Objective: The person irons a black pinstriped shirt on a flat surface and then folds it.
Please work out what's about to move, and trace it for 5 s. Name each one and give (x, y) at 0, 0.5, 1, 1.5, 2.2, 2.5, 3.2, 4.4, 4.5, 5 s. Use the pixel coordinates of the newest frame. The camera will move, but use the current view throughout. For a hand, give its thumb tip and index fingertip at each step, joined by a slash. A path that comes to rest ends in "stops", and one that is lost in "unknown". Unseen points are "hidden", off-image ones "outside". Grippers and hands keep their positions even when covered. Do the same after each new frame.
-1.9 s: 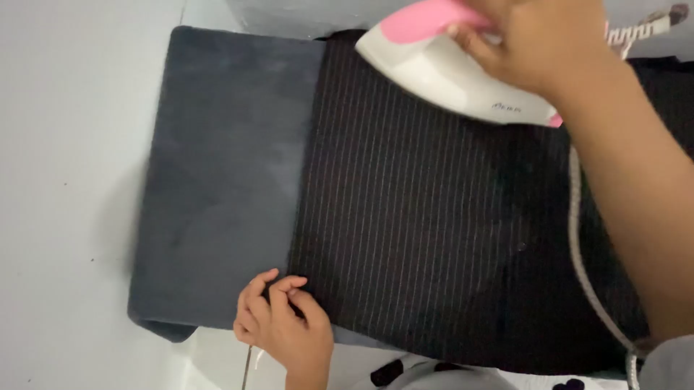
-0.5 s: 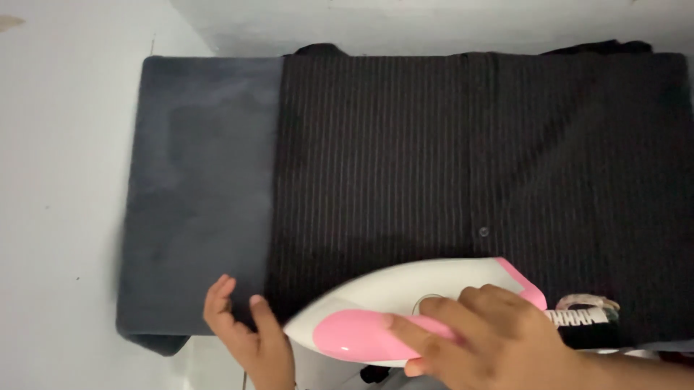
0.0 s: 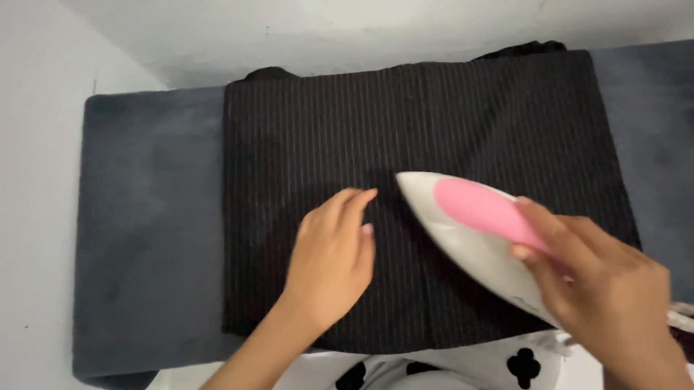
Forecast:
white and pink clothes iron: (504, 244) (608, 226) (661, 109) (572, 84) (562, 59) (570, 99) (528, 77) (488, 66) (487, 66) (497, 119)
left hand: (364, 226)/(364, 190) (437, 111)/(422, 77) (439, 97)/(425, 66) (437, 90)/(421, 62) (425, 87)/(421, 61) (426, 84)/(421, 61) (422, 85)/(417, 62) (420, 85)/(412, 59) stops
right hand: (513, 249)/(523, 202) (622, 204)/(653, 173) (678, 65)/outside (545, 45)/(592, 39) (538, 27)/(581, 14) (542, 85)/(583, 65) (502, 19)/(554, 28) (490, 20)/outside (481, 11)/outside (505, 80)/(507, 31)

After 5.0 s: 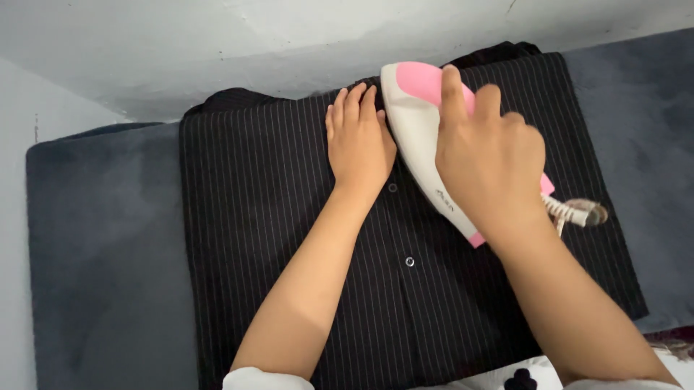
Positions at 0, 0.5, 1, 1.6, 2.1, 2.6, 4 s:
white and pink clothes iron: (455, 149) (463, 162) (532, 145) (552, 125) (495, 134) (493, 95) (560, 265)
left hand: (380, 114)/(369, 89) (381, 113)/(370, 89) (382, 115)/(387, 98) (379, 110)/(370, 87) (378, 111)/(368, 88) (376, 109)/(368, 89) (372, 114)/(370, 94)
right hand: (460, 111)/(457, 65) (455, 125)/(459, 83) (545, 103)/(539, 72) (545, 73)/(585, 89) (463, 104)/(505, 91) (471, 70)/(503, 51) (531, 287)/(561, 258)

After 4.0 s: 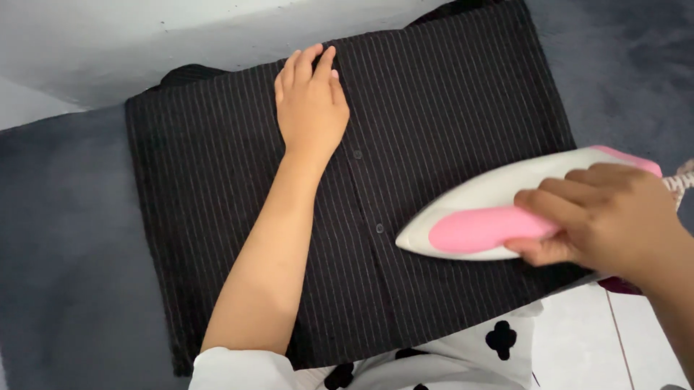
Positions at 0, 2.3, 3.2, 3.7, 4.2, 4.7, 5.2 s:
white and pink clothes iron: (529, 211) hidden (604, 227) (529, 284) (522, 279) (517, 257) (526, 258)
left hand: (333, 72)/(330, 50) (337, 70)/(334, 47) (330, 71)/(326, 47) (326, 75)/(321, 50) (320, 85)/(318, 59) (403, 320)/(382, 322) (415, 316)/(395, 327)

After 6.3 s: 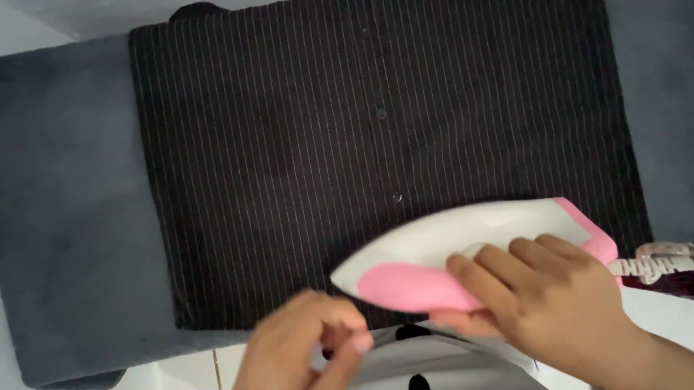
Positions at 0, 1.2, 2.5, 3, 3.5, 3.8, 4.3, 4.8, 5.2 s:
white and pink clothes iron: (477, 263) (546, 305) (598, 212) (644, 64) (593, 71) (561, 75) (507, 9) (521, 77) (538, 165)
left hand: (374, 342)/(355, 329) (409, 195)/(404, 153) (428, 227)/(409, 145) (430, 228)/(414, 150) (430, 230)/(412, 151) (430, 229)/(412, 149) (428, 231)/(412, 149) (413, 237)/(371, 113) (407, 236)/(371, 112)
right hand: (442, 317)/(467, 264) (526, 349)/(555, 304) (611, 204)/(654, 194) (687, 34)/outside unknown

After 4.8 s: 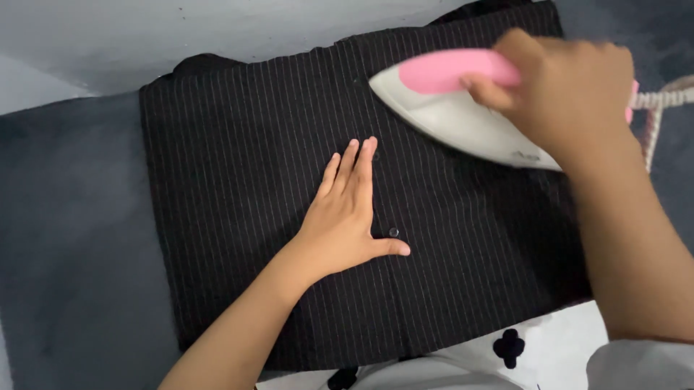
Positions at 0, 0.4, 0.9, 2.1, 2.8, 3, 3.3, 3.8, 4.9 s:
white and pink clothes iron: (493, 106) (518, 182) (569, 259) (505, 180) (470, 173) (473, 164) (453, 185) (495, 154) (461, 93)
left hand: (410, 253)/(365, 142) (405, 253)/(366, 141) (399, 240)/(366, 139) (399, 235)/(353, 133) (312, 126)/(286, 95) (324, 127)/(294, 93) (322, 127)/(295, 94) (355, 151)/(333, 109) (389, 192)/(320, 103)
right hand: (469, 78)/(514, 66) (506, 180)/(544, 162) (564, 305)/(580, 260) (488, 185)/(539, 158) (439, 189)/(492, 161) (450, 178)/(499, 144) (415, 202)/(468, 172) (474, 173)/(524, 139) (433, 81)/(483, 60)

